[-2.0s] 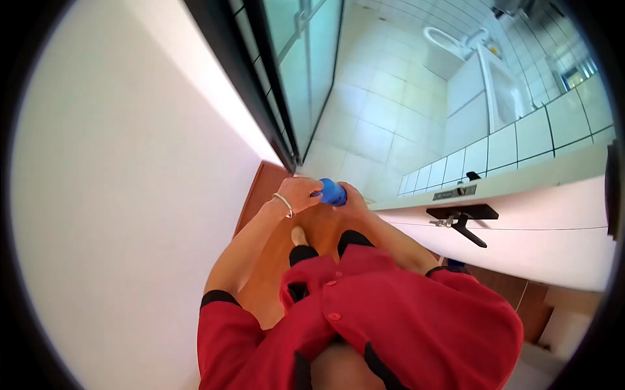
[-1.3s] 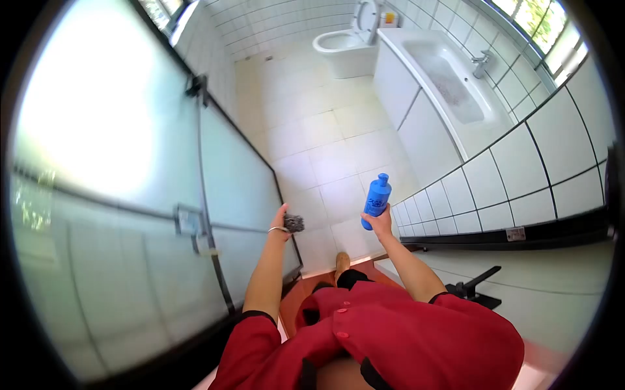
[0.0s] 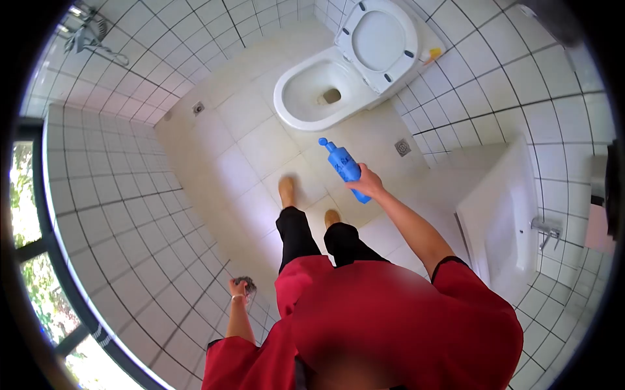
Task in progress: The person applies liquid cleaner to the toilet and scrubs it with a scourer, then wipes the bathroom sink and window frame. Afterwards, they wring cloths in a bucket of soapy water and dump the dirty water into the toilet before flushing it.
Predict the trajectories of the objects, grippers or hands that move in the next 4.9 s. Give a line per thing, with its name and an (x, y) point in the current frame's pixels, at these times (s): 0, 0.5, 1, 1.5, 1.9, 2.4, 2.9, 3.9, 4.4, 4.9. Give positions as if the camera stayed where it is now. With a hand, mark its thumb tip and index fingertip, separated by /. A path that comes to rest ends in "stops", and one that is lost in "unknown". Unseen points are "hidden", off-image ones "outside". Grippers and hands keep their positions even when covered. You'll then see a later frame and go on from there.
blue cleaner bottle: (347, 170) (321, 68) (320, 74) (318, 82) (329, 89) (360, 82) (373, 111) (367, 120) stops
steel wool scourer: (245, 285) (202, 143) (201, 113) (203, 120) (249, 92) (272, 91) (317, 65) (343, 81) (335, 93) (347, 68)
left hand: (245, 282)/(237, 277) (201, 142)/(198, 138) (202, 111)/(201, 109) (203, 120)/(202, 113) (250, 93)/(247, 88) (268, 91)/(272, 85) (311, 65)/(316, 61) (337, 82)/(339, 82) (332, 92)/(334, 92) (344, 69)/(346, 67)
right hand: (348, 184)/(359, 165) (313, 67)/(324, 68) (312, 69)/(321, 75) (313, 78)/(324, 81) (325, 88)/(337, 86) (363, 88)/(369, 84) (364, 106)/(375, 109) (359, 116)/(368, 118) (361, 123)/(372, 123) (362, 120)/(372, 121)

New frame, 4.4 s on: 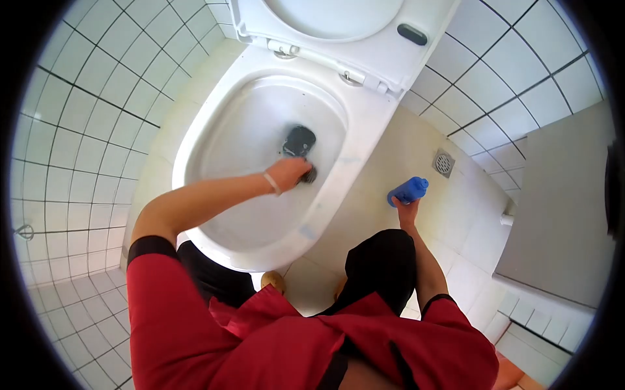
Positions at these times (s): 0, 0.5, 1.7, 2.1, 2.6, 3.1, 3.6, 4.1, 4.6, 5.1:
steel wool scourer: (308, 174) (302, 92) (323, 98) (337, 130) (312, 87) (248, 173) (290, 163) (286, 152) (281, 105) (273, 90)
left hand: (298, 174)/(303, 171) (295, 97)/(298, 91) (316, 98)/(319, 92) (327, 131)/(329, 123) (300, 90)/(304, 87) (248, 182)/(250, 179) (275, 174)/(275, 171) (273, 174)/(277, 167) (279, 103)/(278, 99) (269, 95)/(267, 88)
right hand: (393, 199)/(413, 187) (393, 191)/(410, 180) (412, 216)/(430, 204) (479, 215)/(498, 203) (442, 208)/(456, 191) (321, 155)/(319, 141) (335, 150)/(329, 141) (335, 143)/(328, 135) (344, 136)/(337, 127) (343, 138)/(338, 130)

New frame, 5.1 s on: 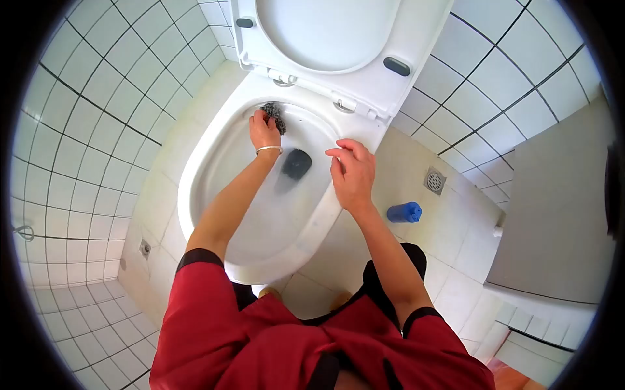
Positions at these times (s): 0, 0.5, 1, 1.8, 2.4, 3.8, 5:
steel wool scourer: (273, 116) (288, 113) (299, 155) (292, 129) (308, 136) (173, 149) (212, 306)
left hand: (270, 121)/(268, 114) (282, 115)/(284, 107) (298, 164)/(304, 157) (291, 130)/(290, 122) (302, 140)/(306, 129) (170, 253)/(154, 234) (155, 271)/(151, 255)
right hand: (335, 161)/(331, 155) (337, 159)/(332, 154) (342, 154)/(338, 149) (335, 163)/(329, 158) (335, 164)/(332, 159) (177, 154)/(179, 150) (220, 315)/(213, 306)

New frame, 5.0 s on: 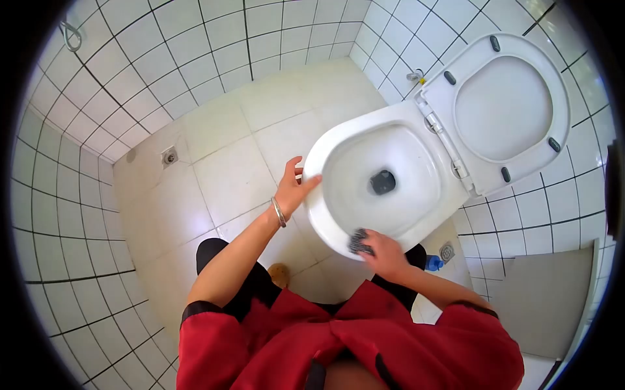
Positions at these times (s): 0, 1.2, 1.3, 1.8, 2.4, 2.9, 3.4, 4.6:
steel wool scourer: (360, 243) (431, 138) (430, 135) (415, 187) (429, 153) (396, 175) (541, 105) hidden
right hand: (362, 254)/(365, 243) (434, 138)/(433, 135) (433, 147)/(432, 144) (392, 214)/(394, 211) (415, 162)/(414, 163) (403, 187)/(403, 187) (544, 113)/(540, 100) unknown

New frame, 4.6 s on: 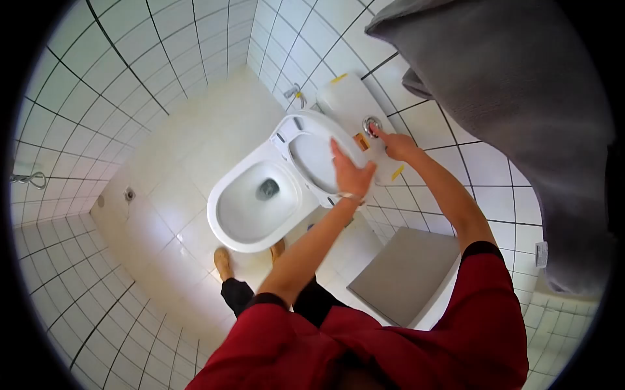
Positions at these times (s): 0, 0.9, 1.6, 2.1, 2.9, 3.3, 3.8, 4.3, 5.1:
steel wool scourer: hidden hidden (239, 219) (260, 192) (262, 190) (249, 181) (245, 185) (241, 191) (195, 204)
left hand: (371, 162)/(329, 140) (322, 182)/(286, 158) (220, 219)/(212, 214) (214, 216)/(202, 212) (209, 221)/(197, 215) (210, 220)/(197, 215) (212, 211)/(199, 208) (210, 217)/(204, 215) (190, 230)/(199, 221)
right hand: (386, 146)/(372, 128) (327, 230)/(335, 225) (242, 216)/(239, 216) (256, 198)/(256, 196) (263, 193)/(264, 192) (249, 186)/(250, 184) (245, 187)/(246, 185) (240, 192)/(242, 189) (196, 209)/(197, 208)

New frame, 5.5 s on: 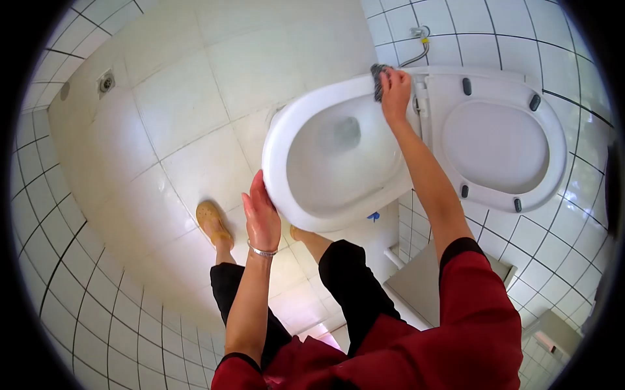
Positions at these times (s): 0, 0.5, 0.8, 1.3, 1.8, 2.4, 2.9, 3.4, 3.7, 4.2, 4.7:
steel wool scourer: (380, 81) (410, 134) (360, 201) (424, 174) (355, 183) (349, 121) (352, 113) (332, 154) (350, 117) (391, 97) (347, 133)
left hand: (243, 193)/(264, 171) (271, 175)/(276, 161) (291, 180)/(293, 164) (308, 187)/(303, 167) (293, 188)/(292, 167) (305, 167)/(287, 150) (306, 165)/(283, 150) (304, 169)/(280, 154) (302, 165)/(280, 149) (301, 174)/(281, 156) (280, 200)/(255, 182)
right hand: (370, 75)/(375, 71) (412, 145)/(408, 134) (364, 211)/(359, 200) (420, 186)/(427, 177) (365, 190)/(359, 181) (346, 119)/(347, 121) (356, 109)/(352, 106) (339, 160)/(336, 153) (346, 121)/(349, 121) (390, 106)/(392, 105) (341, 142)/(343, 138)

